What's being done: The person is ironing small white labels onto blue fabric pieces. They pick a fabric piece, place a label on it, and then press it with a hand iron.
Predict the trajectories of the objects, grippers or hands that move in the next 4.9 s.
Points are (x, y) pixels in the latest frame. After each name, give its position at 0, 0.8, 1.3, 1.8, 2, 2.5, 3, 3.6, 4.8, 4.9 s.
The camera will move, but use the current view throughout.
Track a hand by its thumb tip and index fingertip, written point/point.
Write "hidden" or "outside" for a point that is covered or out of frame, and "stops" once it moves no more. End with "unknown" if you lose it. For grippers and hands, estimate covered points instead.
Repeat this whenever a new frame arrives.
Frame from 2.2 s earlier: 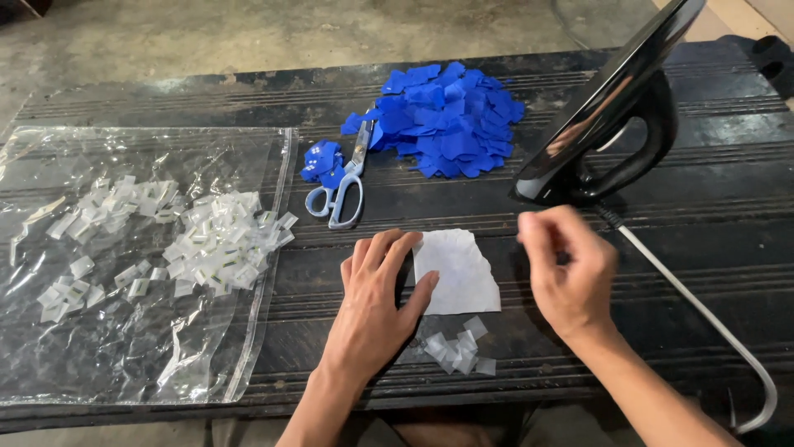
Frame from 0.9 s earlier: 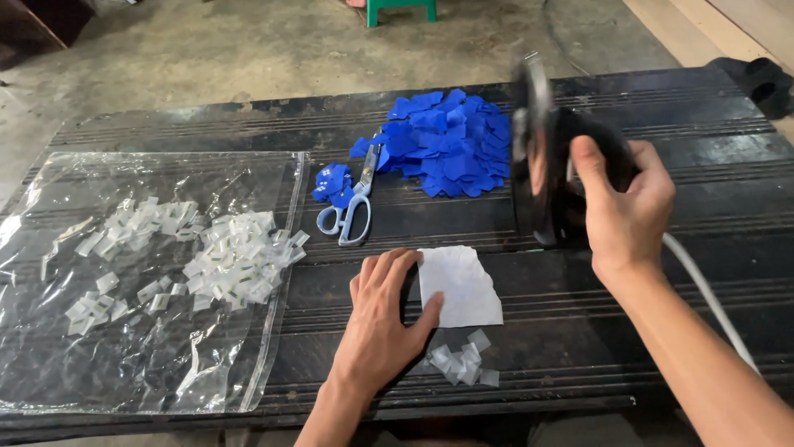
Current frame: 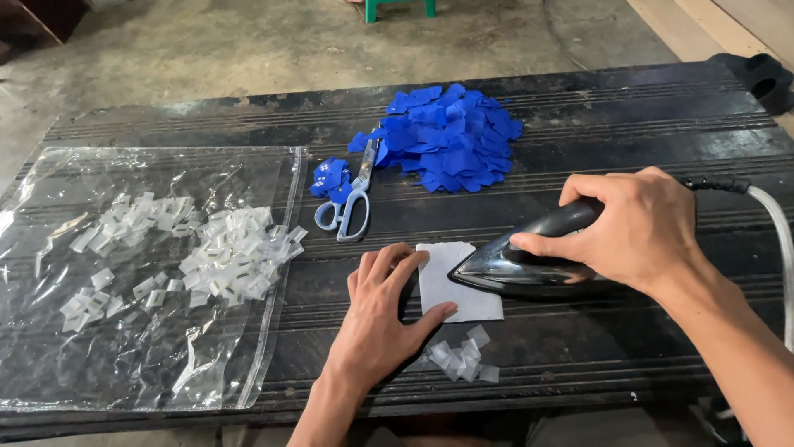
black clothes iron: (552, 255) (552, 248) (556, 249) (555, 246) (550, 249) (554, 249) (554, 248) (567, 151) (595, 135) (595, 135)
right hand: (517, 243)/(578, 223) (523, 242)/(579, 219) (532, 241)/(588, 219) (531, 241)/(585, 217) (525, 243)/(576, 219) (527, 243)/(578, 218) (531, 246)/(579, 219) (608, 104)/(635, 143) (660, 154)/(685, 173) (617, 183)/(639, 189)

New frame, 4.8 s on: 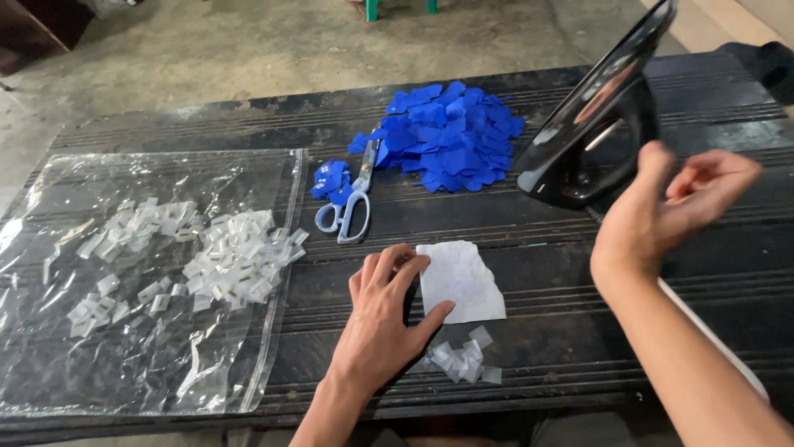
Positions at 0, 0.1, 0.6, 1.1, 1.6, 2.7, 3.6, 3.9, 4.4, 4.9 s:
white pressing sheet: (460, 282) (460, 282) (452, 282) (447, 272) (439, 250) (404, 230) (382, 218) stops
blue fabric piece: hidden hidden hidden hidden (450, 277) (445, 270) (450, 269) (450, 268) (453, 262) (456, 256)
left hand: (452, 305)/(431, 266) (450, 305)/(432, 268) (448, 308)/(460, 290) (450, 293)/(451, 292) (428, 260)/(431, 256) (395, 257)/(414, 244) (453, 282)/(449, 254) (451, 287)/(449, 243) (455, 274)/(441, 268) (452, 255)/(448, 267)
right hand: (663, 151)/(689, 170) (619, 182)/(641, 187) (496, 252)/(489, 252) (500, 248)/(493, 249) (475, 275)/(459, 272) (472, 275)/(460, 276) (468, 270)/(455, 259) (458, 272)/(452, 251) (458, 272)/(453, 255) (461, 269)/(458, 242)

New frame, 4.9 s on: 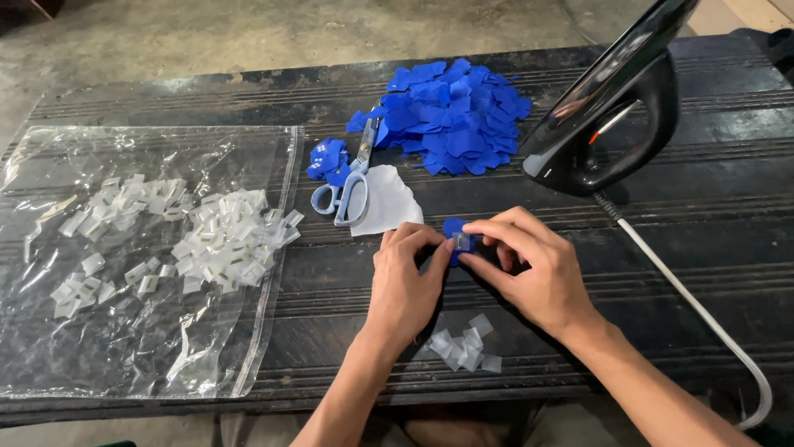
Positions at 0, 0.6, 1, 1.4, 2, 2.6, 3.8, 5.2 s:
blue fabric piece: (459, 241) (455, 248) (453, 248) (452, 249) (451, 249) (411, 208) (327, 171) (327, 171)
small translucent label film: (464, 242) (462, 248) (471, 251) (465, 304) hidden hidden hidden hidden
left hand: (455, 240)/(449, 252) (447, 233)/(448, 261) (441, 230)/(442, 259) (437, 229)/(439, 262) (436, 228)/(437, 259) (401, 199)/(401, 198) (444, 207)/(454, 200) (454, 204)/(459, 192)
right hand: (464, 255)/(462, 227) (464, 253)/(461, 240) (476, 254)/(478, 246) (467, 304)/(463, 292) (471, 298)/(463, 287) (470, 245)/(466, 243) (470, 253)/(468, 251) (473, 244)/(466, 243)

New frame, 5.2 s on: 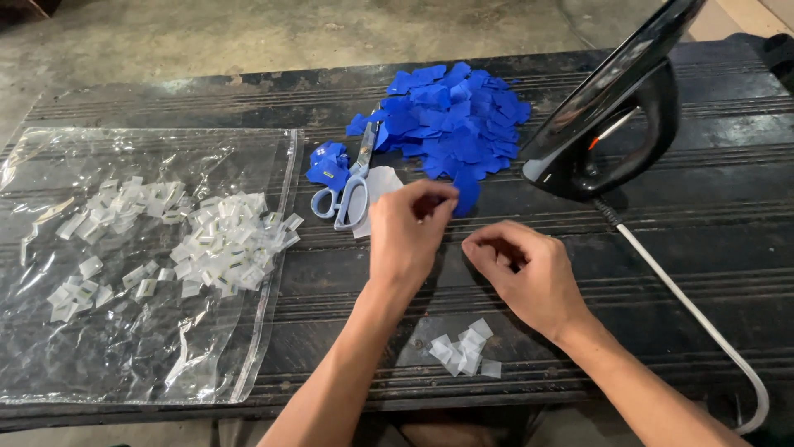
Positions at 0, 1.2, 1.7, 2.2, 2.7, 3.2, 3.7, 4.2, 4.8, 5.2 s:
blue fabric piece: (465, 196) (456, 257) (453, 260) (455, 261) (455, 260) (456, 260) (456, 264) (456, 264) (454, 260) (453, 258)
small translucent label film: hidden hidden hidden (293, 220) (288, 220) (349, 214) (455, 240) (456, 245) (458, 255) (455, 258)
left hand: (454, 206)/(459, 195) (457, 264)/(449, 244) (445, 244)/(442, 241) (289, 232)/(288, 216) (281, 224)/(286, 221) (345, 208)/(347, 200) (444, 241)/(455, 240) (437, 235)/(443, 240) (448, 267)/(447, 240) (446, 276)/(445, 240)
right hand: (472, 247)/(466, 245) (466, 262)/(463, 252) (462, 264)/(462, 255) (470, 256)/(464, 253) (473, 256)/(465, 251) (475, 253)/(467, 247) (461, 254)/(459, 226) (460, 257)/(459, 236) (457, 270)/(459, 245) (455, 271)/(456, 246)

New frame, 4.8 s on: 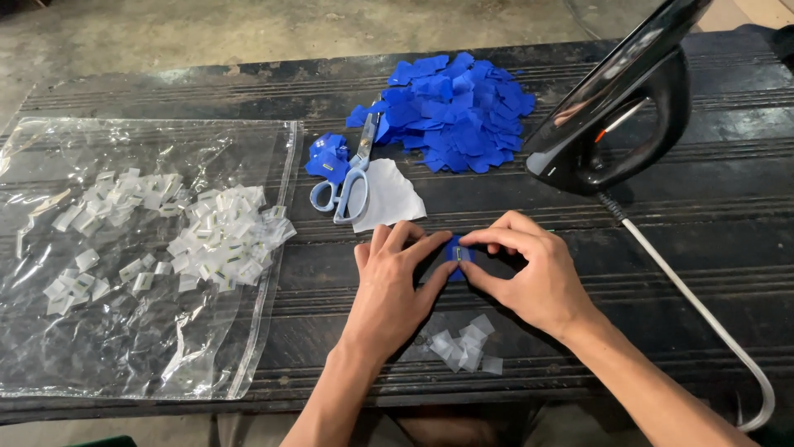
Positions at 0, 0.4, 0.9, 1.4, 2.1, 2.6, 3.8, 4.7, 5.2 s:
white pressing sheet: (388, 196) (388, 196) (388, 196) (388, 196) (388, 196) (388, 196) (411, 195) (460, 259) (461, 266)
left hand: (450, 265)/(450, 237) (449, 274)/(447, 237) (451, 276)/(446, 237) (452, 275)/(445, 237) (454, 275)/(447, 236) (454, 276)/(445, 236) (422, 255)/(432, 219) (415, 251)/(427, 226) (435, 259)/(431, 236)
right hand: (459, 268)/(462, 242) (458, 269)/(459, 244) (459, 271)/(458, 245) (459, 269)/(460, 246) (462, 270)/(461, 245) (469, 270)/(468, 243) (482, 235)/(474, 220) (494, 262)/(486, 230) (495, 273)/(481, 241)

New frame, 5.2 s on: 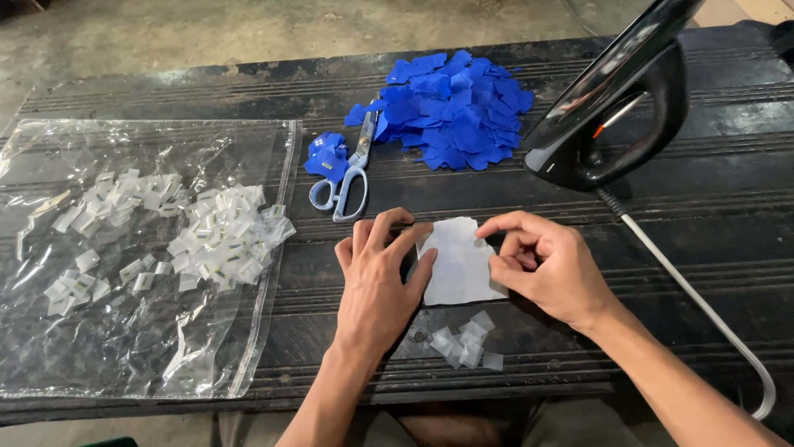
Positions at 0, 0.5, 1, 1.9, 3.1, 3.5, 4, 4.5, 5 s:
black clothes iron: (617, 107) (617, 107) (617, 107) (617, 107) (611, 103) (567, 146) (556, 211) (560, 239) (559, 236)
left hand: (434, 256)/(430, 232) (435, 254)/(433, 233) (438, 281)/(432, 242) stops
right hand: (495, 269)/(481, 238) (470, 271)/(464, 247) (471, 272)/(466, 249) (478, 256)/(473, 237) (653, 107)/(652, 128) (577, 108)/(609, 129) (530, 185)/(596, 182) (530, 228)/(586, 210) (532, 228)/(584, 204)

